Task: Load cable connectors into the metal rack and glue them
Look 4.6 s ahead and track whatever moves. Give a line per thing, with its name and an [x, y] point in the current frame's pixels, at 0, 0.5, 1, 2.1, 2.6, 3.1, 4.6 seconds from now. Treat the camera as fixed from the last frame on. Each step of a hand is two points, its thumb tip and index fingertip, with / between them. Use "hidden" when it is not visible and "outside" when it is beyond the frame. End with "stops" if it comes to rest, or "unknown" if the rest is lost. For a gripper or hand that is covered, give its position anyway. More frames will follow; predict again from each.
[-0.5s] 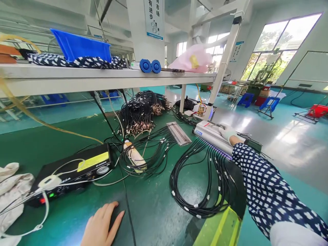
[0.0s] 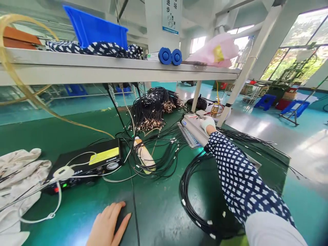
slotted metal rack: [247, 158] [247, 158] [217, 140] [199, 240] outside outside outside
silver UV curing lamp: [199, 128] [191, 127] [194, 129] stops
bundle of black cables: [197, 198] [197, 198] [197, 198] outside hidden outside hidden
right hand: [199, 117]/[200, 116] [191, 116]/[192, 115] [208, 122]/[211, 122] outside/[221, 228] outside outside [114, 225]/[118, 205]

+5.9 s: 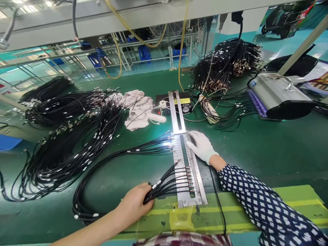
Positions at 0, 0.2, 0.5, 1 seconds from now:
bundle of black cables: [123, 183] [123, 183] [125, 180] [117, 167]
left hand: [149, 201]/[148, 203] [155, 199]/[152, 198] [163, 186]/[157, 195] [151, 166]/[146, 150]

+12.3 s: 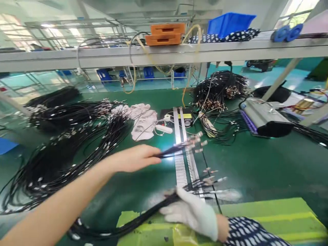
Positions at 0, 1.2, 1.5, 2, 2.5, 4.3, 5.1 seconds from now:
bundle of black cables: [108, 229] [134, 170] stops
single black cable: hidden [152, 156] [149, 150] [151, 148] [153, 150] hidden hidden
right hand: [180, 188]/[168, 205] [199, 147]/[197, 144] [197, 148]/[195, 146] [196, 149]/[193, 149] [190, 154]/[189, 161] unknown

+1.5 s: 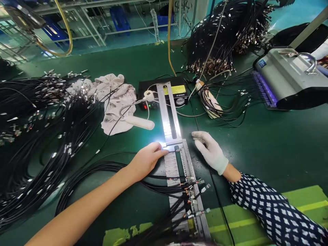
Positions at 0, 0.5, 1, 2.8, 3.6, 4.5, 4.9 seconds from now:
bundle of black cables: [105, 188] [105, 188] [105, 188] [105, 188] [105, 188] [105, 188] [111, 219]
single black cable: [126, 153] [127, 153] [126, 163] hidden hidden hidden hidden
left hand: [160, 153]/[168, 153] [157, 154]/[168, 152] [159, 167]/[170, 163] unknown
right hand: [196, 140]/[193, 135] [194, 144]/[190, 143] [186, 158]/[185, 164] unknown

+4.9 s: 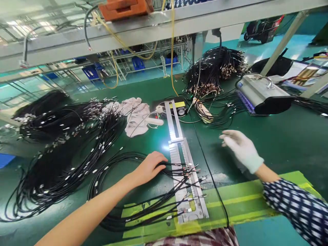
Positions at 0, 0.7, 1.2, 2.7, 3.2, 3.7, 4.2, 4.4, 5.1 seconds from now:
bundle of black cables: [131, 191] [126, 179] stops
left hand: [165, 165]/[168, 162] [168, 148]/[169, 150] [170, 146]/[170, 150] [165, 150]/[169, 150] [166, 150]/[172, 150] [167, 161]/[171, 157] [167, 154]/[168, 156] [165, 153]/[169, 153] [163, 157]/[171, 154]
right hand: [225, 139]/[223, 134] [191, 134]/[190, 135] [191, 134]/[189, 135] [190, 136]/[188, 136] stops

